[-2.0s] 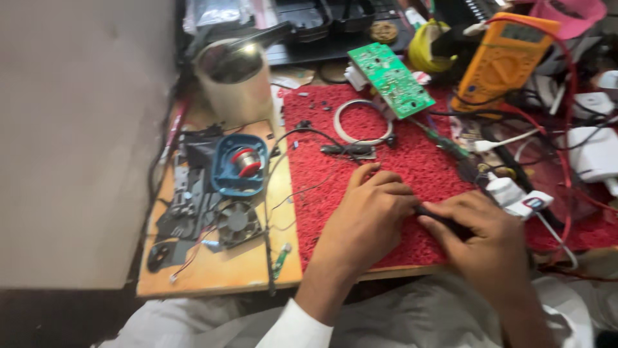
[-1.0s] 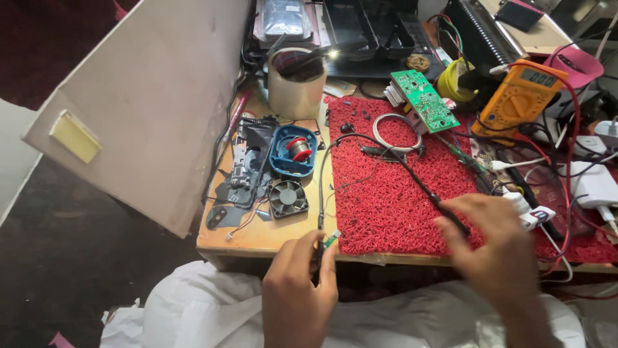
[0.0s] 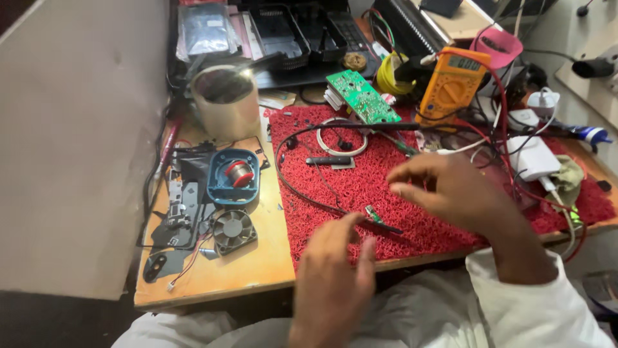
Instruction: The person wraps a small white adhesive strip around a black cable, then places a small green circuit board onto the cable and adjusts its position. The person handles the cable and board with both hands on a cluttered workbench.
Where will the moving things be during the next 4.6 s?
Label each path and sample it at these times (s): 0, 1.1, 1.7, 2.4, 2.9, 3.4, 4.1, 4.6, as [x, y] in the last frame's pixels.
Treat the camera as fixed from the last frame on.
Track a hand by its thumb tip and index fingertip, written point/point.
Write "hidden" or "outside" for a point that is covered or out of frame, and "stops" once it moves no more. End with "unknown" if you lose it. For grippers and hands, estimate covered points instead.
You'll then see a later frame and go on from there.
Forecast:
small green circuit board: [374, 215] [361, 222] stops
left hand: [372, 242]/[360, 218] [348, 242]/[343, 221] [349, 243]/[346, 224] [347, 240]/[350, 218] [351, 241]/[353, 218] [348, 242]/[351, 219] [350, 247]/[354, 221] [347, 250]/[352, 219]
right hand: [396, 192]/[394, 178] [370, 231]/[374, 224] [375, 239]/[372, 229] [382, 233]/[374, 217] [375, 230]/[375, 225] [377, 231]/[373, 222] [381, 232]/[371, 223] [377, 236]/[365, 224]

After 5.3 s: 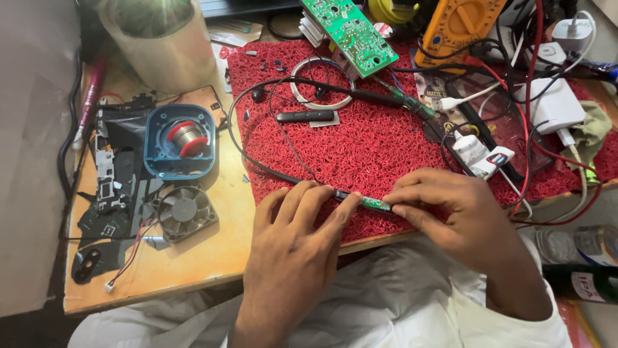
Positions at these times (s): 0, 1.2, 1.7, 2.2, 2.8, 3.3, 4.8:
small green circuit board: [375, 204] [372, 204] [368, 206] [359, 204] [363, 207] [363, 207] [368, 205]
left hand: [338, 233]/[356, 190] [340, 236]/[357, 195] [339, 236]/[353, 194] [344, 229]/[342, 200] [345, 229]/[344, 205] [342, 222]/[342, 204] [340, 233]/[356, 201]
right hand: [399, 212]/[387, 197] [390, 221]/[390, 204] [380, 222]/[382, 207] [382, 225]/[373, 202] [378, 219]/[376, 201] [379, 221]/[374, 201] [390, 219]/[385, 204]

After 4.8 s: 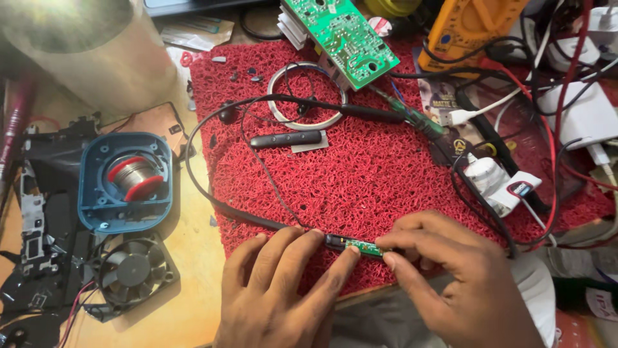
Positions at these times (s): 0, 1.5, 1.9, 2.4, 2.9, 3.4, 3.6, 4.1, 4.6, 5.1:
black neckband earphone cable: [187, 155] [190, 157] [192, 162] [189, 165] [190, 169] [187, 168] [183, 168] [189, 165] stops
small green circuit board: [365, 248] [374, 255] [378, 260] [365, 261] [370, 260] [361, 252] [359, 251] [367, 250] [363, 261] [365, 258]
left hand: [331, 287]/[350, 249] [344, 299]/[352, 249] [343, 307]/[355, 250] [334, 307]/[339, 241] [335, 315]/[339, 253] [333, 312]/[334, 249] [332, 311]/[334, 247] [333, 309]/[332, 247] [331, 303]/[335, 251] [334, 307]/[340, 255]
right hand: [391, 261]/[385, 243] [396, 270]/[426, 236] [395, 269]/[405, 244] [383, 269]/[380, 250] [391, 246]/[392, 240] [377, 249]/[378, 240] [374, 252]/[376, 239] [377, 252]/[380, 235] [385, 260]/[383, 250] [390, 265]/[382, 253]

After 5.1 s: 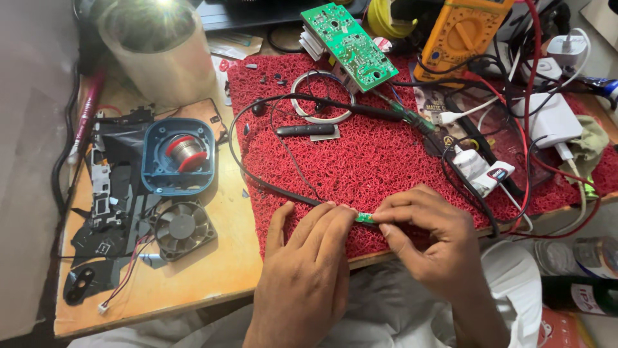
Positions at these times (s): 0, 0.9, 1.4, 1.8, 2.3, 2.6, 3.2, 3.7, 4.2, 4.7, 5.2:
left hand: [341, 256]/[347, 211] [344, 260]/[351, 222] [344, 259]/[350, 220] [343, 253]/[348, 212] [347, 261]/[360, 211] [348, 261]/[356, 203] [349, 262]/[362, 216] [351, 263]/[366, 219] [355, 263]/[367, 220] [355, 259]/[373, 214] [354, 257]/[377, 213]
right hand: [386, 228]/[380, 217] [378, 231]/[376, 216] [380, 234]/[376, 219] [379, 219]/[378, 204] [387, 218]/[382, 199] [390, 218]/[379, 202] [394, 219]/[387, 204] stops

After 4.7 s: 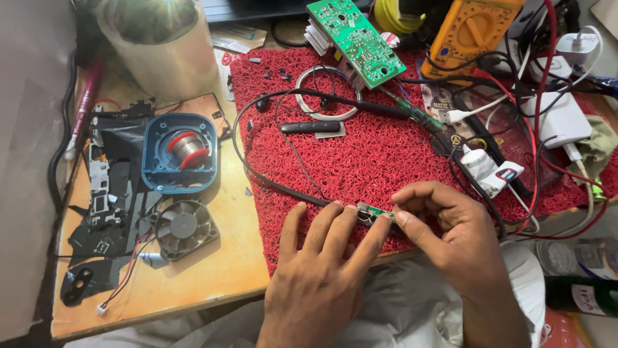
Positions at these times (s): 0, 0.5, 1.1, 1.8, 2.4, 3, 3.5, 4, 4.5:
left hand: [362, 260]/[382, 214] [360, 257]/[386, 213] [357, 261]/[380, 212] [349, 260]/[372, 212] [355, 253]/[362, 212] [355, 251]/[360, 214] [354, 254]/[364, 216] [355, 259]/[364, 222] [354, 257]/[360, 213]
right hand: [402, 219]/[397, 201] [400, 219]/[397, 200] [400, 217]/[397, 201] [388, 219]/[381, 207] [394, 217]/[389, 208] [392, 212]/[390, 204] [396, 225]/[392, 210] [401, 232]/[392, 216] [399, 234]/[390, 218]

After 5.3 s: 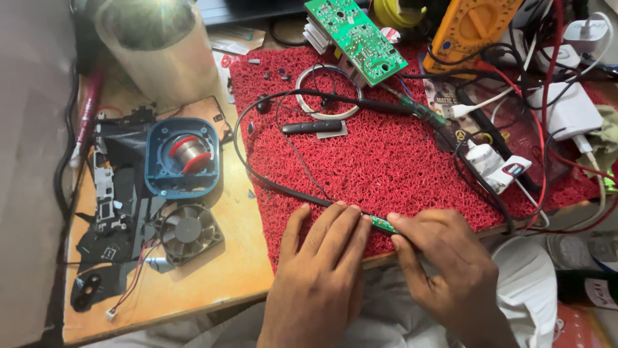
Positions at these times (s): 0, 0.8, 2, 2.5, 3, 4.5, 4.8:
black neckband earphone cable: [235, 135] [221, 137] [211, 143] [214, 141] [216, 140] [236, 133] [236, 135]
small green circuit board: [382, 224] [379, 231] [370, 250] [381, 246] [370, 240] [377, 219] [374, 217]
left hand: [359, 262]/[364, 218] [370, 237]/[366, 224] [355, 251]/[351, 245] [366, 245]/[360, 241] [367, 241]/[359, 238] [355, 245]/[358, 220] [355, 248]/[356, 218]
right hand: [396, 235]/[395, 216] [389, 252]/[395, 234] [383, 256]/[386, 243] [379, 247]/[380, 230] [375, 245]/[375, 230] [381, 232]/[393, 210] [385, 230]/[389, 212]

